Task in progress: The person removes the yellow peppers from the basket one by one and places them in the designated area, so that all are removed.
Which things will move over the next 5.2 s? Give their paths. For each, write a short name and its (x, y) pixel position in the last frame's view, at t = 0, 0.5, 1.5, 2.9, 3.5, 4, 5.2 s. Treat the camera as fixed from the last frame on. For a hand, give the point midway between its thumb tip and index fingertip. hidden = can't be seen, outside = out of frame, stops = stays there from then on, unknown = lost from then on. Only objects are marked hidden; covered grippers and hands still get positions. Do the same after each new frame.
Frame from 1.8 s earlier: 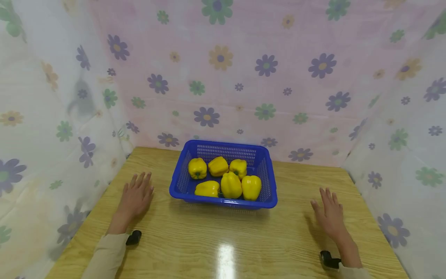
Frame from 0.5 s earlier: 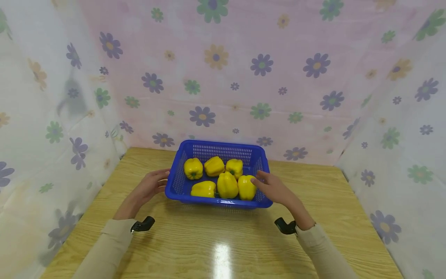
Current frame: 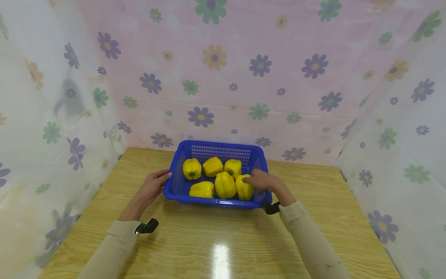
right hand: (252, 183) (247, 183) (243, 177) (239, 180) (239, 181) (239, 182) (241, 176)

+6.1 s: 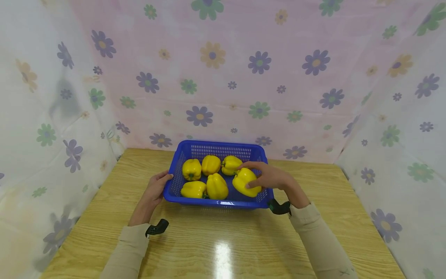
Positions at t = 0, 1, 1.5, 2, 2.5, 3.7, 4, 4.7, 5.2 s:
yellow bell pepper: (247, 182) (249, 179) (255, 179) (265, 175) (278, 171) (280, 177) (280, 173) (277, 168) (276, 168)
right hand: (246, 179) (252, 173) (258, 173) (271, 169) (286, 166) (286, 173) (286, 169) (282, 164) (281, 163)

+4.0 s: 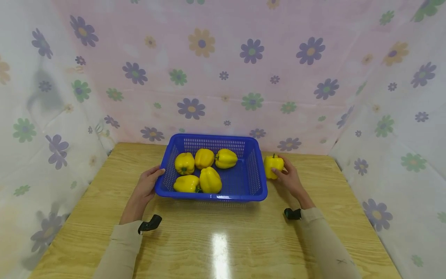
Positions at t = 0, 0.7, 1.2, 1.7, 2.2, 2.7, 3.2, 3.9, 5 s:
right hand: (280, 162) (276, 157) (276, 156) (276, 156) (282, 153) (272, 146) (247, 146) (230, 152) (226, 160)

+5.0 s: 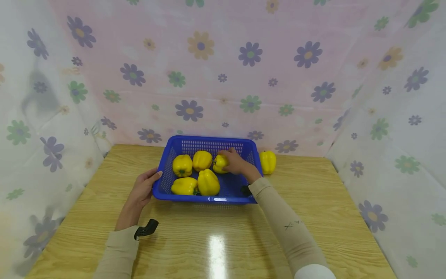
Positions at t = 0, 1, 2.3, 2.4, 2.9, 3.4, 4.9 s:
yellow bell pepper: (222, 164) (223, 168) (228, 157) (228, 156) (230, 153) (232, 155) (250, 165)
right hand: (224, 162) (221, 168) (229, 153) (230, 151) (232, 149) (234, 150) (256, 160)

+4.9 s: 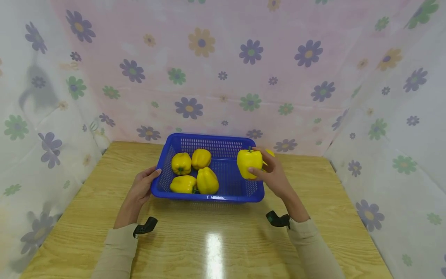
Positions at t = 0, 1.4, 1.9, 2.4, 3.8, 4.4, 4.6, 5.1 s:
yellow bell pepper: (249, 164) (277, 177) (280, 183) (284, 178) (284, 161) stops
right hand: (255, 159) (286, 173) (287, 180) (292, 173) (291, 156) stops

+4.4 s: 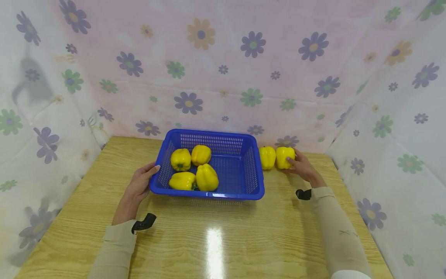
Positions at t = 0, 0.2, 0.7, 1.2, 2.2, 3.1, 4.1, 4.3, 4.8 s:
yellow bell pepper: (207, 177) (207, 177) (207, 177) (207, 177) (207, 177) (207, 177) (208, 178) (211, 178) (221, 178)
right hand: (293, 152) (293, 153) (292, 153) (294, 154) (282, 137) (226, 154) (209, 171) (216, 171) (226, 171)

